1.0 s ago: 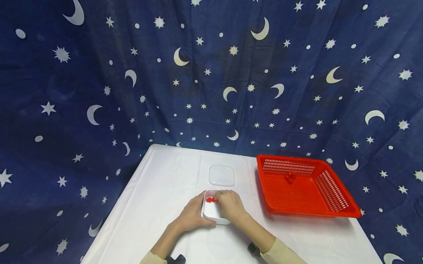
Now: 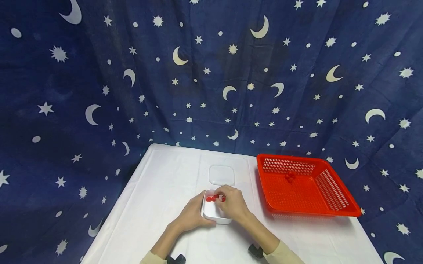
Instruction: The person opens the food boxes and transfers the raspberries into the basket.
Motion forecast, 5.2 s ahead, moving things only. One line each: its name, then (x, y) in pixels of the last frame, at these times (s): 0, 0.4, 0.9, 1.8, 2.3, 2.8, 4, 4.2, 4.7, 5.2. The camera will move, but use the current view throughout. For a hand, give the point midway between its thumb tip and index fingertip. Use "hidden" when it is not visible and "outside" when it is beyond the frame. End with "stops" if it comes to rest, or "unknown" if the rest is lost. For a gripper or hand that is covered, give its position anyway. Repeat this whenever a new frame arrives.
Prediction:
red raspberry: (216, 197) (219, 190) (228, 174) (259, 150) (282, 144) (294, 153) (289, 174) (288, 176) (278, 180) (278, 180)
right hand: (217, 198) (219, 191) (229, 173) (262, 148) (286, 142) (298, 152) (294, 176) (294, 177) (294, 173) (288, 154)

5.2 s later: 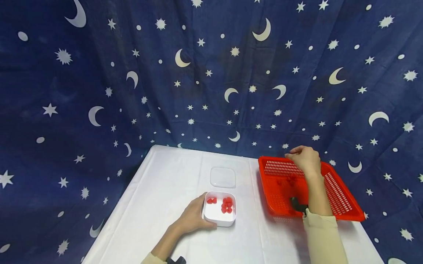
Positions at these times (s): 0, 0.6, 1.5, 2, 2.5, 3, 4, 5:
red raspberry: (214, 200) (214, 200) (214, 200) (213, 202) (213, 203) (215, 204) (250, 170) (288, 160)
right hand: (290, 156) (248, 168) (215, 204) (214, 203) (215, 205) (216, 204) (250, 171) (292, 160)

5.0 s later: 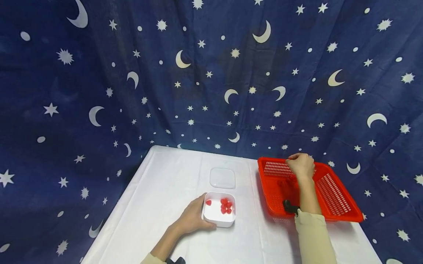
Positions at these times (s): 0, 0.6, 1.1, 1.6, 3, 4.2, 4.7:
red raspberry: (288, 161) (288, 172) (286, 179) (283, 186) stops
right hand: (291, 161) (294, 173) (291, 179) (290, 178) (230, 179) (207, 205) (207, 206)

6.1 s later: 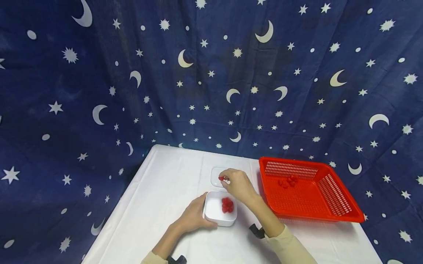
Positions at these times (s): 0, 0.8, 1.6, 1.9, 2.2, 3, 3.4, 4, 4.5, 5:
red raspberry: (221, 178) (256, 151) (280, 159) (286, 167) (289, 172) hidden hidden hidden hidden (308, 193)
right hand: (223, 180) (256, 152) (283, 157) (288, 166) (293, 173) (294, 181) (293, 179) (296, 162) (282, 155) (257, 166)

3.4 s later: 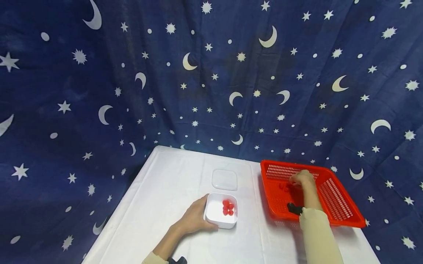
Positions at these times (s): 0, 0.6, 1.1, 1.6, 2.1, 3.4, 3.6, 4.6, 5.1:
red raspberry: (226, 213) (226, 213) (226, 213) (226, 213) (226, 213) (225, 212) (225, 212) (256, 169) (279, 158)
right hand: (295, 183) (297, 165) (284, 158) (259, 169) (229, 201) (226, 214) (225, 213) (258, 170) (282, 158)

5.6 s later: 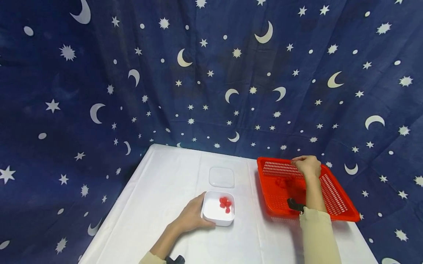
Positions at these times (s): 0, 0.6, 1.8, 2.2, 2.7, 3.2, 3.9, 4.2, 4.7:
red raspberry: (293, 161) (293, 177) hidden hidden hidden hidden hidden hidden hidden
right hand: (295, 163) (299, 178) (301, 177) (304, 166) (287, 153) (249, 169) (227, 210) (229, 212) (230, 212)

